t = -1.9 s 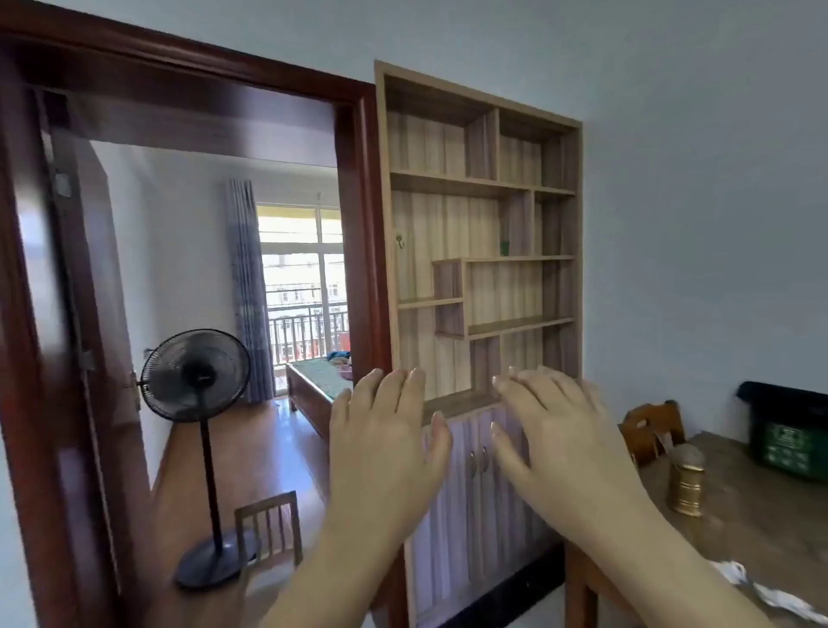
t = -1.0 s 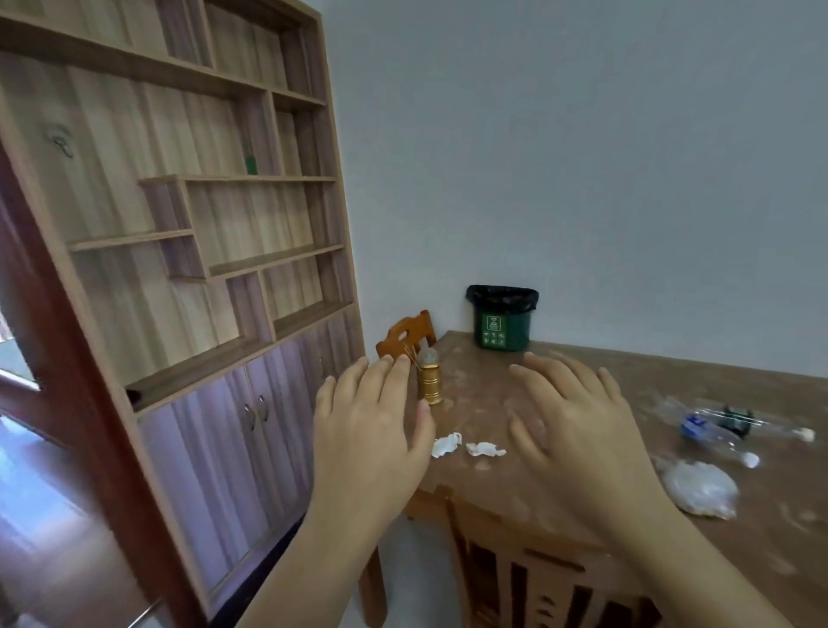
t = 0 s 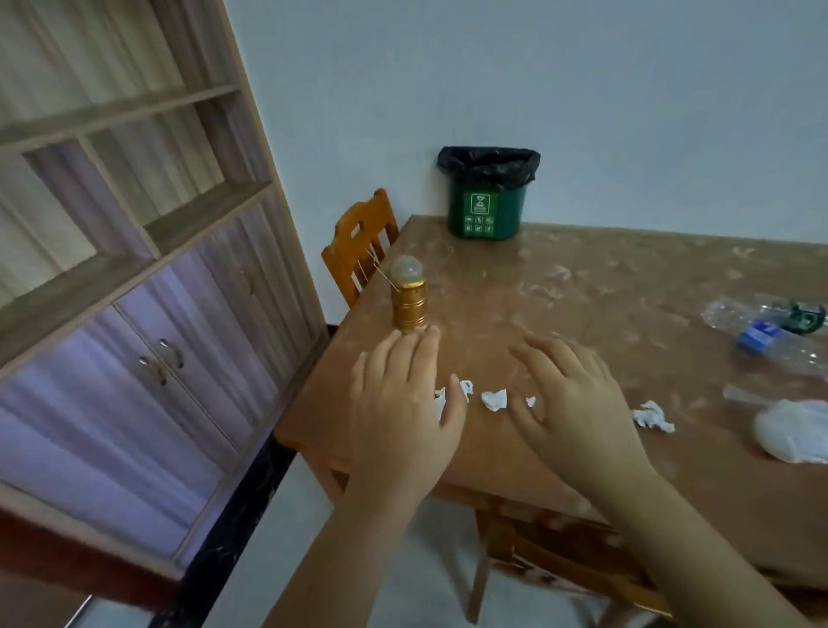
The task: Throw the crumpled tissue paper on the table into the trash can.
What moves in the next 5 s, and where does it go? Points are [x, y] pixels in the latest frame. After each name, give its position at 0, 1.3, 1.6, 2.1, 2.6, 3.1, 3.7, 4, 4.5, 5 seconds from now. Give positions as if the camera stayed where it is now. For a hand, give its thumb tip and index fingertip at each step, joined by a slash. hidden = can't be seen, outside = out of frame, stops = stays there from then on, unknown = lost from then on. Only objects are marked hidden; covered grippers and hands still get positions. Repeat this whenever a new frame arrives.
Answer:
crumpled white tissue: [453, 394] [461, 398] [455, 398] [365, 339] [178, 290] [217, 228] [308, 170] [346, 145] [427, 132] [462, 150]
crumpled white tissue: [501, 400] [495, 405] [493, 415] [412, 344] [229, 283] [265, 229] [342, 176] [366, 151] [454, 145] [483, 152]
left hand: [452, 373]/[435, 333] [456, 411]/[459, 396] [450, 408]/[456, 403] [367, 352]/[366, 336] [184, 306]/[178, 285] [218, 240]/[218, 228] [309, 177]/[312, 171] [346, 151]/[351, 148] [426, 137]/[429, 134] [462, 149]/[465, 145]
right hand: [514, 384]/[514, 351] [493, 412]/[501, 399] [494, 418]/[501, 414] [406, 347]/[410, 342] [232, 291]/[212, 279] [258, 230]/[260, 221] [336, 177]/[339, 170] [364, 153]/[361, 144] [450, 143]/[453, 140] [480, 155]/[485, 149]

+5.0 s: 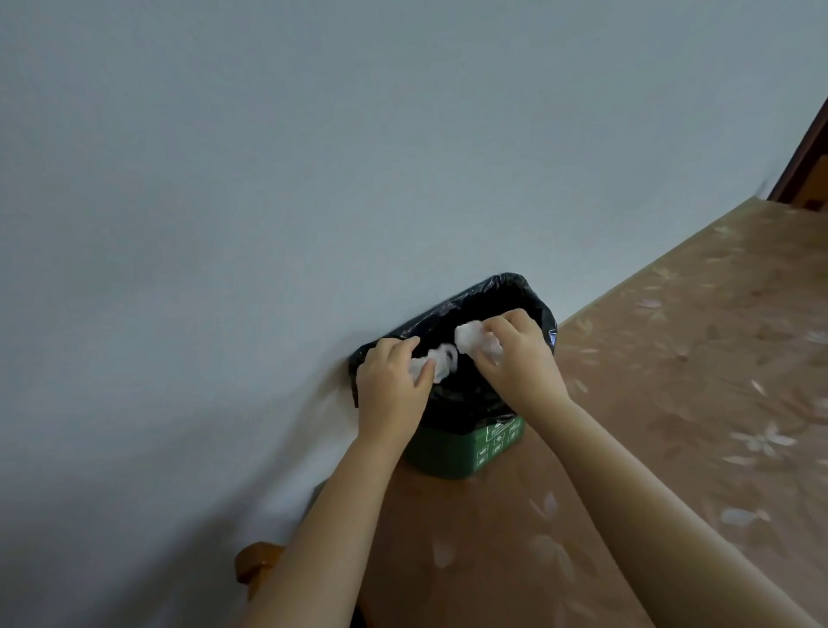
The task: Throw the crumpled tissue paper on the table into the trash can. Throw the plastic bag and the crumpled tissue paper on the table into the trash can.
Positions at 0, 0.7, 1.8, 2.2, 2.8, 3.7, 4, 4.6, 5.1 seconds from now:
left hand: [429, 358]/[416, 341] [444, 542]/[432, 490] unknown
right hand: [480, 352]/[482, 334] [519, 524]/[530, 480] unknown

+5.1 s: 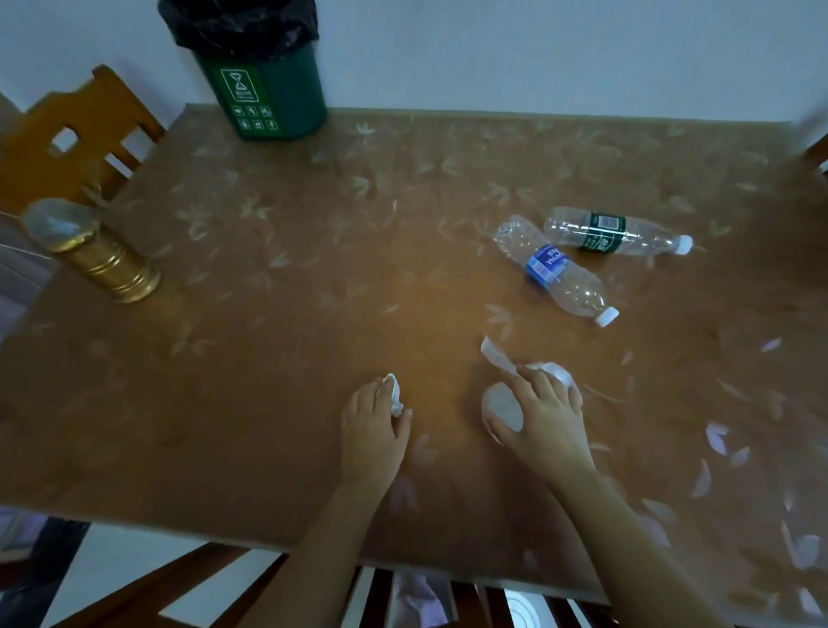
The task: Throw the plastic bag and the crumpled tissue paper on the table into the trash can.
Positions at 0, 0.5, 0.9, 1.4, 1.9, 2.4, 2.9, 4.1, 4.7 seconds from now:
crumpled white tissue: [392, 395] [398, 397] [407, 415] [377, 460] outside outside outside outside outside
knotted white plastic bag: [528, 400] [527, 411] [525, 421] [481, 458] [182, 610] outside outside outside outside
left hand: [407, 413]/[390, 386] [399, 412]/[402, 397] [411, 414]/[411, 411] [390, 460]/[388, 448] outside unknown
right hand: [492, 418]/[506, 378] [493, 429]/[500, 401] [517, 425]/[506, 417] [505, 441]/[494, 432] [208, 560]/[162, 567] outside outside outside outside

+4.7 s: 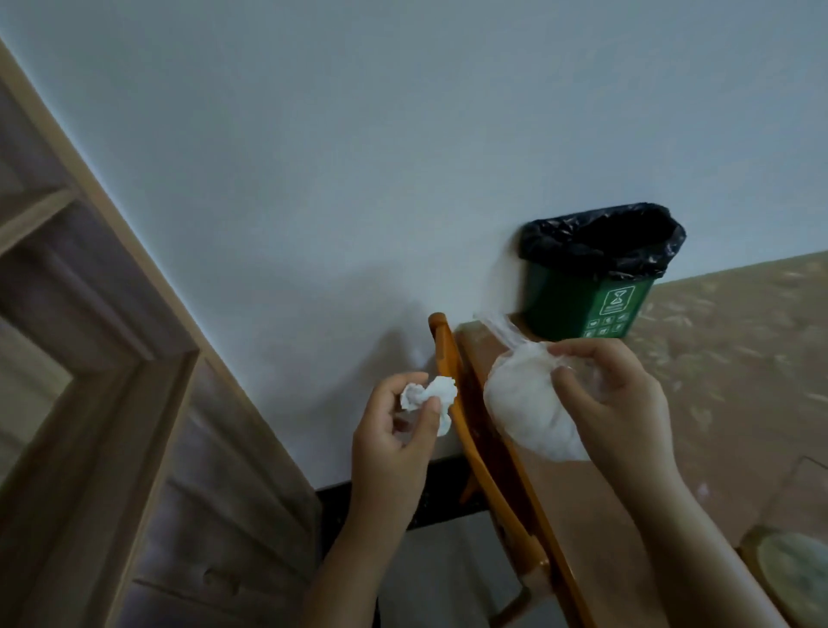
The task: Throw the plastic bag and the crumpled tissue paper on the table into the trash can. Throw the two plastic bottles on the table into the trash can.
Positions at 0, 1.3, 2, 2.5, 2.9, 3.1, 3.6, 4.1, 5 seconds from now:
crumpled white tissue: [431, 399] [553, 208] hidden hidden hidden hidden hidden hidden hidden
knotted white plastic bag: [536, 400] [616, 194] hidden hidden hidden hidden hidden hidden hidden
left hand: [438, 400]/[436, 384] [559, 207]/[561, 206] [563, 238]/[559, 233] [570, 261]/[571, 253] [607, 338]/[613, 325] [669, 425]/[680, 405] outside unknown
right hand: [554, 370]/[543, 352] [640, 171]/[640, 164] [587, 242]/[599, 239] [598, 260]/[608, 265] [642, 369]/[659, 359] [710, 478]/[740, 463] outside unknown

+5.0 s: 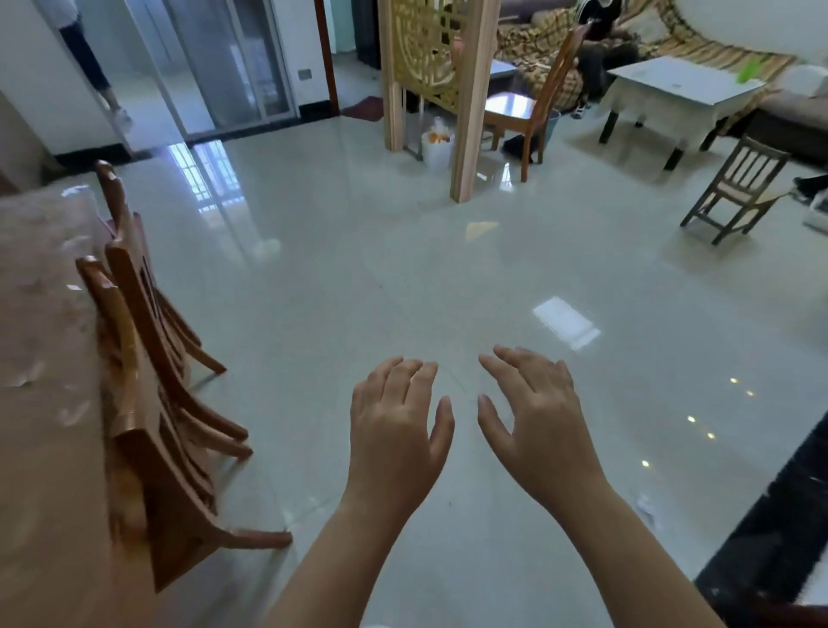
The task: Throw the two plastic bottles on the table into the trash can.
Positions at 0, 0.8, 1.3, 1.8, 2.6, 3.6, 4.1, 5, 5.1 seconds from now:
left hand: [439, 393]/[426, 367] [297, 180]/[288, 176] [274, 99]/[264, 99] [181, 84]/[171, 91] [35, 65]/[21, 67] outside outside outside outside
right hand: [486, 394]/[485, 360] [314, 170]/[313, 164] [287, 94]/[284, 92] [193, 79]/[188, 79] [47, 59]/[35, 60] outside outside outside outside

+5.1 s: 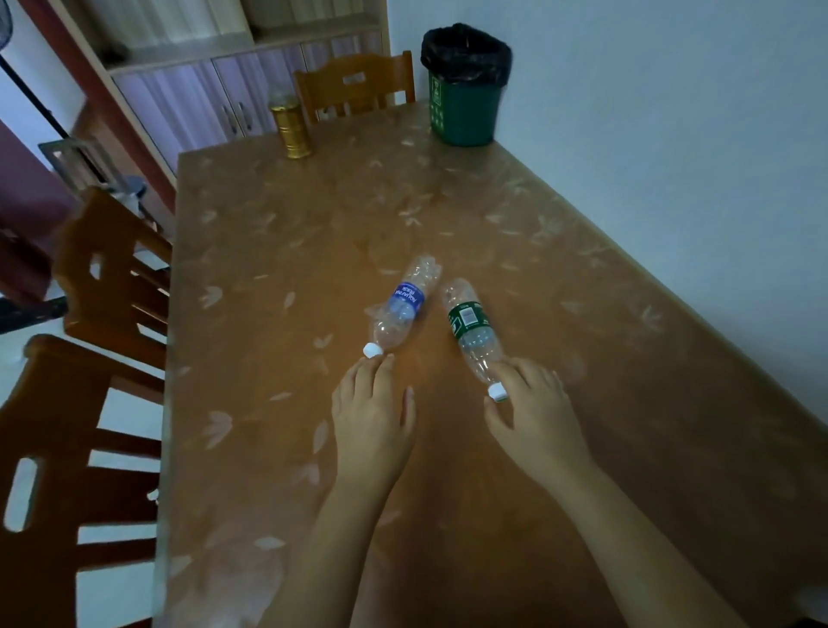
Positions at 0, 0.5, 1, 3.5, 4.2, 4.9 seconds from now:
clear plastic bottle with blue label: [404, 304] [404, 304] [404, 304] outside hidden outside
clear plastic bottle with green label: [474, 334] [474, 334] [470, 324] outside outside outside
left hand: [403, 389]/[388, 365] [398, 351]/[383, 337] [399, 345]/[382, 319] outside unknown
right hand: [489, 397]/[488, 369] [477, 375]/[484, 343] [472, 371]/[482, 336] outside outside outside

